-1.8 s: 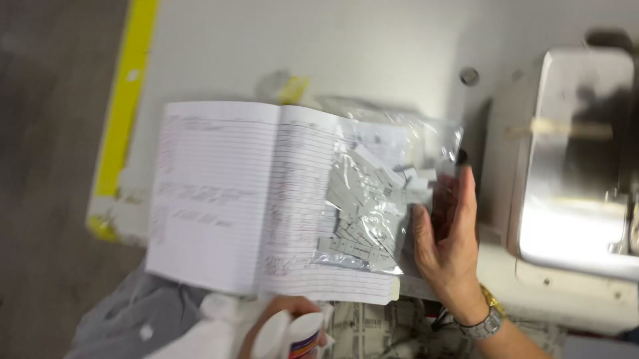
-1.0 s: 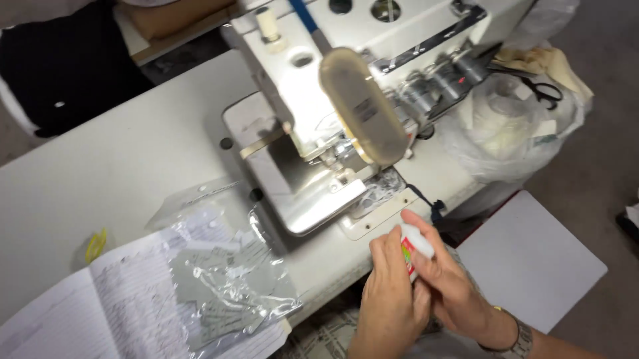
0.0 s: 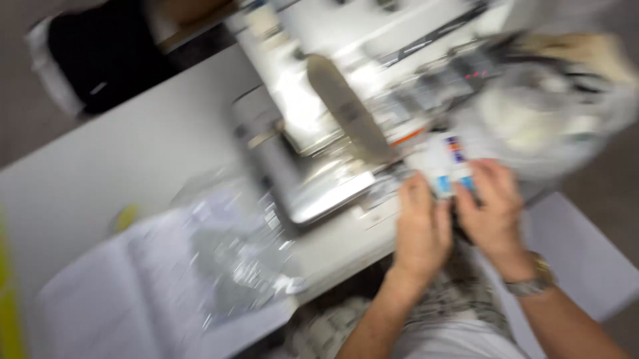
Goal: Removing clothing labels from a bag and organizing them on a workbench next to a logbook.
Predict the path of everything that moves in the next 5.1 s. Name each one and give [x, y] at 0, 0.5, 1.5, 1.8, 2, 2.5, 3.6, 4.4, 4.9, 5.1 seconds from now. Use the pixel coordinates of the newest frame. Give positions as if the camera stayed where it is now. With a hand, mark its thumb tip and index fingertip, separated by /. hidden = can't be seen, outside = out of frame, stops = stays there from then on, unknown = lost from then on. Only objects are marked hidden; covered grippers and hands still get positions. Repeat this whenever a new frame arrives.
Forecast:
yellow-covered logbook: [150, 304] [150, 304] [61, 312] outside outside [142, 267] [158, 247] [128, 302] [107, 319] [105, 323]
clear plastic bag: [240, 249] [240, 249] [299, 275] [304, 258] [305, 262] [302, 278] [265, 268] [255, 263] stops
bunch of gray clothing labels: [238, 264] [238, 264] [309, 287] [313, 271] [314, 275] [310, 293] [264, 281] stops
white glue bottle with blue cap: [435, 165] [368, 201] stops
white glue bottle with blue cap and purple label: [457, 160] [395, 195] stops
left hand: [443, 202]/[420, 170] [231, 312]/[178, 307] [94, 338]/[97, 329] outside outside [203, 284]/[207, 246] [102, 311]/[95, 310] [127, 321]/[127, 313] [57, 356]/[68, 346] outside/[52, 355]
right hand: [459, 186]/[470, 163] [354, 264]/[347, 246] [352, 270]/[347, 268] [362, 261]/[359, 253] [360, 261]/[357, 254] [354, 278]/[349, 270] [275, 265]/[282, 219] stops

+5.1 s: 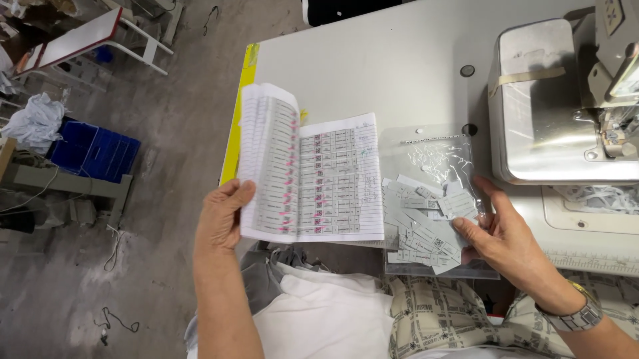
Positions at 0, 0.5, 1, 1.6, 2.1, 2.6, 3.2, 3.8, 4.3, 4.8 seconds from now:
yellow-covered logbook: [300, 179] [295, 179] [288, 178] [291, 178] [297, 177] [294, 163] [282, 144] stops
clear plastic bag: [431, 202] [436, 203] [435, 201] [438, 204] [441, 204] [445, 207] [432, 224] [442, 216] [411, 192] [404, 190]
bunch of gray clothing labels: [426, 221] [430, 223] [432, 221] [432, 224] [437, 221] [441, 224] [427, 239] [436, 219] [397, 182] [393, 183]
left hand: [248, 185]/[252, 181] [210, 184]/[210, 182] [360, 259]/[344, 197] [348, 224]/[348, 219] [206, 222]/[203, 227] [354, 199]/[327, 171] [354, 216]/[328, 192] [382, 226]/[389, 213] [399, 277]/[440, 242] [456, 268]/[431, 223]
right hand: [454, 220]/[476, 182] [460, 221]/[481, 183] [465, 223]/[487, 184] [467, 226]/[487, 187] [471, 225]/[491, 184] [476, 227]/[501, 189] [477, 242]/[466, 222] [456, 211]/[455, 183] [483, 250]/[482, 204] [498, 287]/[483, 259]

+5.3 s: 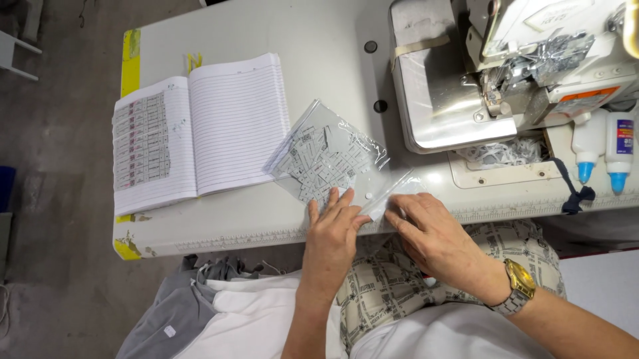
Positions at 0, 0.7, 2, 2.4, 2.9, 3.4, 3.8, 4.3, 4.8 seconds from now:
clear plastic bag: [334, 168] [337, 175] [339, 191] [360, 202] [350, 196] [335, 168] [334, 159] [338, 157] [311, 162]
bunch of gray clothing labels: [321, 160] [320, 162] [332, 186] [350, 199] [340, 197] [323, 166] [326, 163] [326, 163] [329, 158]
left hand: [365, 217]/[361, 212] [370, 215]/[367, 214] [391, 230]/[384, 216] [307, 188]/[261, 178] [309, 190]/[310, 198] [275, 151]/[280, 122] [266, 136]/[292, 123] [278, 138]/[298, 124] [243, 141]/[269, 138]
right hand: [406, 237]/[387, 211] [413, 240]/[393, 211] [391, 198]/[379, 171] [392, 191]/[384, 179] [369, 201]/[371, 183] [343, 164]/[337, 164] [329, 150]/[324, 154] [317, 154]/[315, 151] [318, 148]/[311, 148]

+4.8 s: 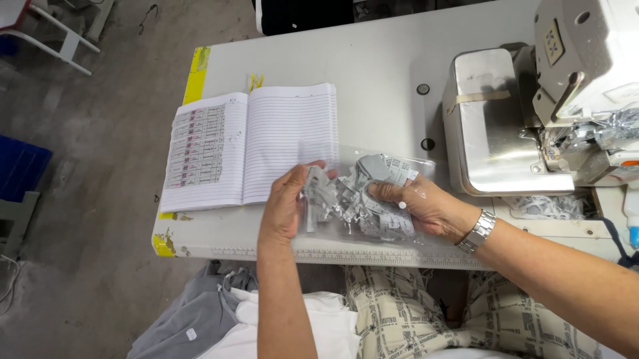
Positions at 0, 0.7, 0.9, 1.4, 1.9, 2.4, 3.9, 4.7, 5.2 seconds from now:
clear plastic bag: [361, 197] [262, 209] [245, 215] [240, 233] [267, 241] [276, 246] [279, 263] [286, 264] [321, 263]
bunch of gray clothing labels: [379, 196] [377, 170] [366, 164] [366, 166] [366, 166] [366, 166] [366, 166] [366, 166] [362, 159]
long gray label strip: hidden [306, 190] [292, 194] [272, 220] [295, 229] [309, 240] [367, 193] [372, 184] hidden
left hand: [301, 165]/[324, 166] [194, 208]/[209, 204] [180, 224]/[195, 219] [175, 251]/[196, 240] [202, 249]/[224, 240] [234, 255]/[237, 244] [236, 275]/[239, 262] [234, 278]/[236, 266] [276, 251]/[283, 241]
right hand: [373, 186]/[364, 184] [374, 160]/[375, 161] [364, 160]/[386, 136] [395, 189]/[387, 171] [366, 205]/[358, 191] [334, 235]/[336, 216] [397, 198]/[396, 201] [412, 208]/[422, 183] [341, 173]/[348, 126]

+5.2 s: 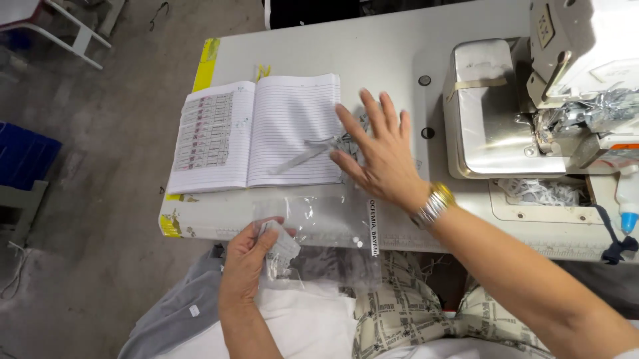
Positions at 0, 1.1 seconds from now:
clear plastic bag: [318, 242] [320, 160]
left hand: [274, 229]/[281, 220] [284, 141]/[273, 126]
right hand: [338, 153]/[346, 106] [395, 185]/[389, 139]

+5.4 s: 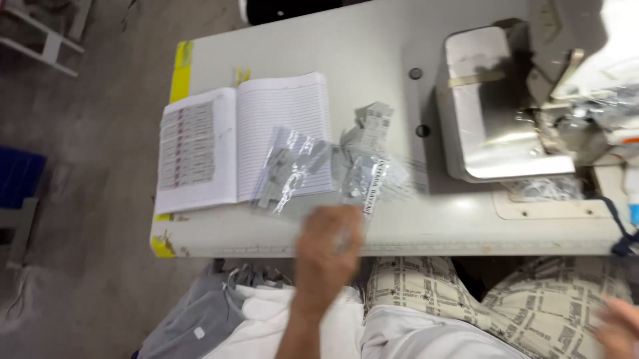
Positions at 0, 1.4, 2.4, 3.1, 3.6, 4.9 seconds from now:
clear plastic bag: [319, 179] [314, 184] [337, 173] [292, 99] [283, 99] [362, 79]
left hand: [359, 226]/[360, 213] [355, 235]/[342, 219] [350, 214]/[346, 209] [334, 159]/[326, 141] [204, 77]/[184, 49] [307, 75]/[328, 88]
right hand: [570, 309]/[565, 285] [375, 229]/[362, 214] [389, 247]/[374, 217] [336, 164]/[337, 130] [279, 108]/[296, 93] [335, 113]/[328, 123]

